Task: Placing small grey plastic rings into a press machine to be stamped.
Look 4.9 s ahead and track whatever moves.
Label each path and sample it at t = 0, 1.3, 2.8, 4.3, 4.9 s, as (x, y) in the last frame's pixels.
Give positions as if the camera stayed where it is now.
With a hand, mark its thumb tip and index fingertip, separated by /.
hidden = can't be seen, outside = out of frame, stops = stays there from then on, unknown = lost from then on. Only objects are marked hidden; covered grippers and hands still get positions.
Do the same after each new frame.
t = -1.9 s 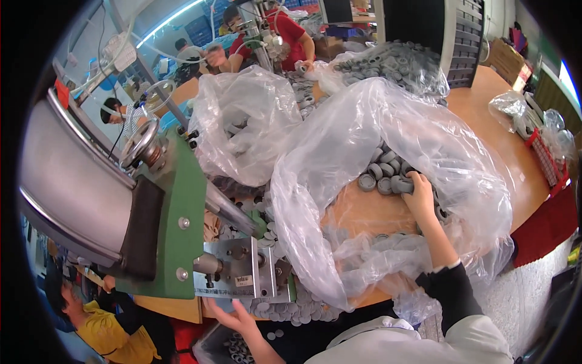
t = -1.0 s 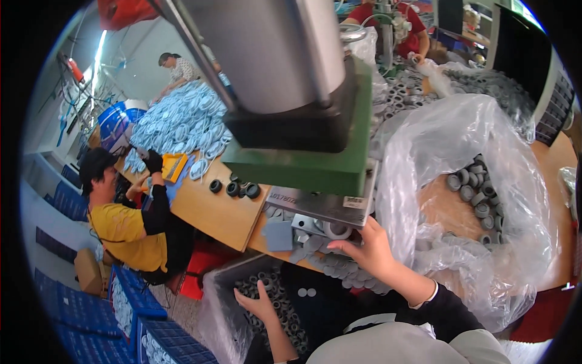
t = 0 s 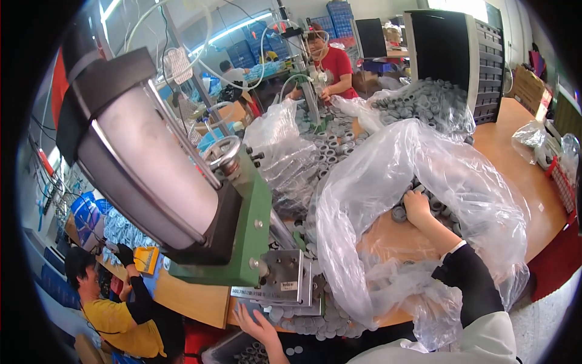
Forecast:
grey plastic ring: hidden hidden (374, 239) (374, 239) (409, 224)
left hand: (255, 312)/(242, 305) (254, 320)/(237, 313) (242, 341)/(220, 345) (243, 344)/(222, 350) (256, 306)/(248, 297)
right hand: (411, 205)/(407, 195) (282, 298)/(284, 286) (275, 305)/(274, 284) (280, 304)/(278, 288) (410, 235)/(408, 218)

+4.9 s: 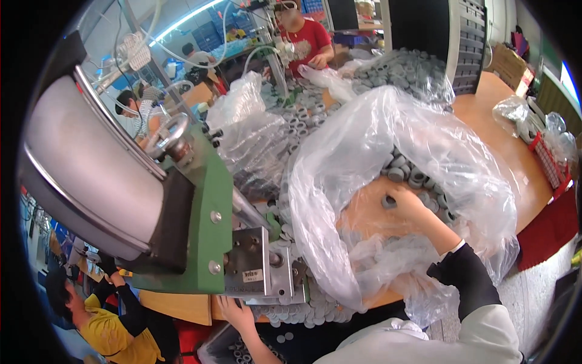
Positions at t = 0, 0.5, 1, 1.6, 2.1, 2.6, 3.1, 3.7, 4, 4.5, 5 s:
grey plastic ring: (389, 200) (386, 219) (327, 278) hidden hidden hidden (227, 314) hidden hidden hidden hidden
grey plastic ring: hidden hidden hidden hidden (405, 242) (395, 230) (362, 237) (268, 290) (264, 290) (258, 291) (253, 291)
grey plastic ring: hidden hidden hidden hidden hidden hidden (332, 233) (332, 233) (332, 233) (373, 196) (297, 277)
left hand: (238, 299)/(228, 290) (239, 302)/(227, 294) (264, 264)/(246, 263) (231, 322)/(212, 323) (238, 301)/(232, 294) (246, 275)/(229, 268) (250, 299)/(231, 301) (240, 321)/(225, 320) (243, 293)/(233, 285) (250, 298)/(229, 290) (262, 280)/(243, 277)
right hand: (390, 211)/(387, 194) (375, 230)/(380, 206) (346, 284)/(341, 251) (259, 292)/(256, 278) (395, 249)/(404, 234) (393, 239)/(395, 222) (361, 246)/(364, 231) (274, 297)/(271, 270) (265, 296)/(259, 275) (374, 203)/(376, 183) (328, 279)/(317, 248)

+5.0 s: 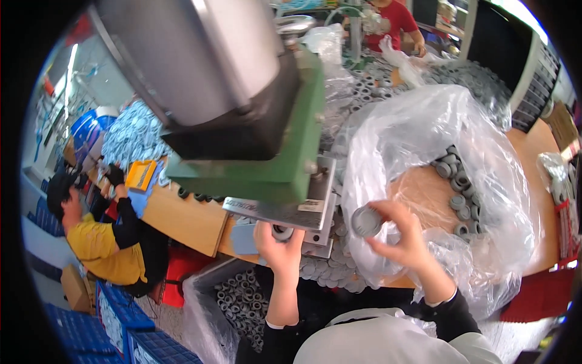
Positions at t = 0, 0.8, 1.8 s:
grey plastic ring: (366, 221) hidden (279, 241)
left hand: (295, 222)/(277, 213) (242, 238)/(238, 228) (287, 230)/(268, 221)
right hand: (370, 240)/(373, 204) (430, 206)/(439, 193) (363, 250)/(372, 204)

